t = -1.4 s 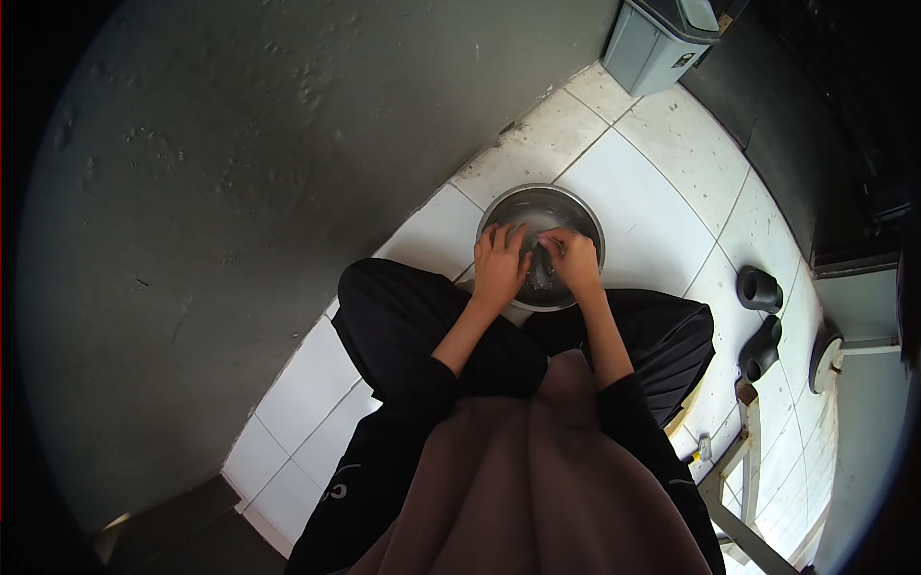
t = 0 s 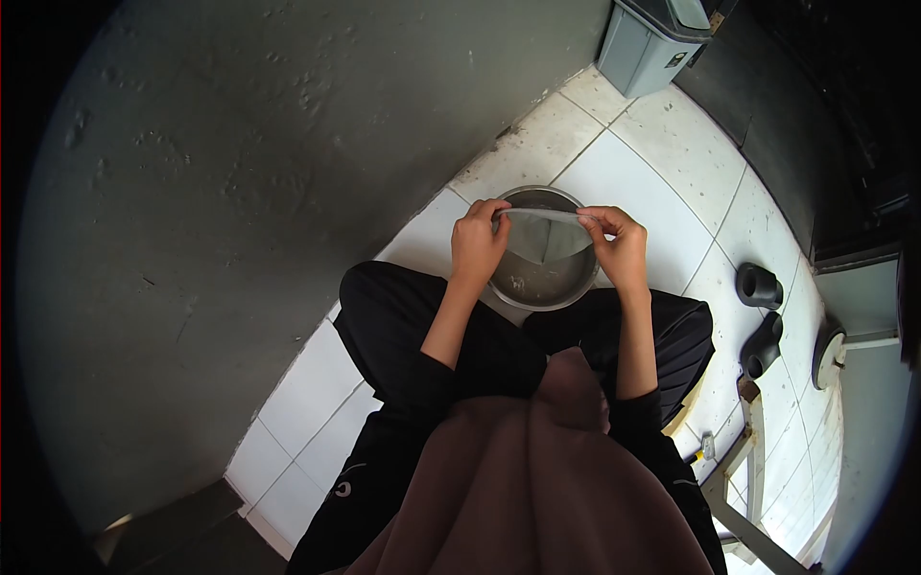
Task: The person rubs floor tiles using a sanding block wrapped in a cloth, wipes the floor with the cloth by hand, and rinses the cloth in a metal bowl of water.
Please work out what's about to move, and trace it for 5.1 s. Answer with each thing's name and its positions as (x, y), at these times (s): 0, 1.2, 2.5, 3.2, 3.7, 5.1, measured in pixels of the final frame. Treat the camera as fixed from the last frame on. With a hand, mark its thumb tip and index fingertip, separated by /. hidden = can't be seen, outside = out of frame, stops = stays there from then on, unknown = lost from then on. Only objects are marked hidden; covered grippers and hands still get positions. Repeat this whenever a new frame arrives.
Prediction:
thin gray cloth: (544, 233) (553, 226) (546, 240) (560, 230) (561, 235) (532, 250)
left hand: (505, 211)/(504, 202) (510, 200)/(510, 194) (510, 216)/(507, 210) (531, 219)/(527, 212) (534, 227)/(532, 220) (522, 269)/(529, 264)
right hand: (583, 214)/(583, 207) (598, 213)/(597, 206) (581, 229)/(584, 222) (605, 221)/(600, 212) (606, 224)/(599, 217) (552, 274)/(552, 271)

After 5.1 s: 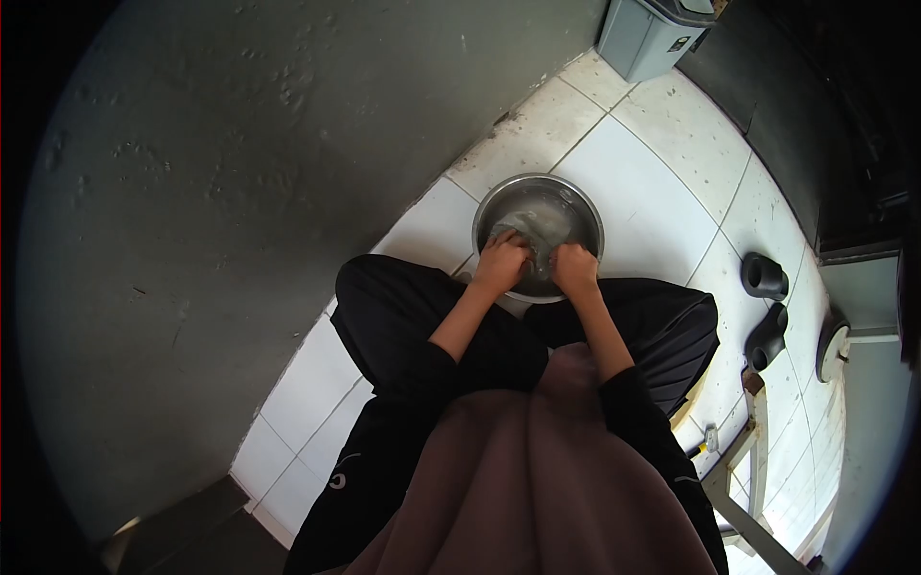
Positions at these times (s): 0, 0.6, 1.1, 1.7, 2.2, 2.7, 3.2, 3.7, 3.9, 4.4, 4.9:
thin gray cloth: (532, 240) (537, 251) (551, 221) (536, 248) (534, 254) (561, 216) (554, 211) (547, 216) (554, 222) (545, 227) (527, 234)
left hand: (522, 259)/(529, 254) (508, 249)/(514, 245) (514, 199)/(512, 193) (520, 254)/(520, 250) (519, 248)/(519, 244) (517, 195)/(514, 195) (542, 212)/(548, 205) (546, 243)/(529, 213) (541, 242)/(530, 219) (543, 232)/(534, 221) (541, 245)/(521, 223)
right hand: (553, 264)/(553, 261) (557, 258)/(559, 255) (594, 213)/(595, 210) (556, 258)/(557, 255) (553, 245)/(555, 242) (603, 197)/(604, 199) (554, 216)/(559, 207) (564, 212)/(564, 205) (574, 214)/(573, 207) (541, 249)/(558, 204) (549, 241)/(538, 219)

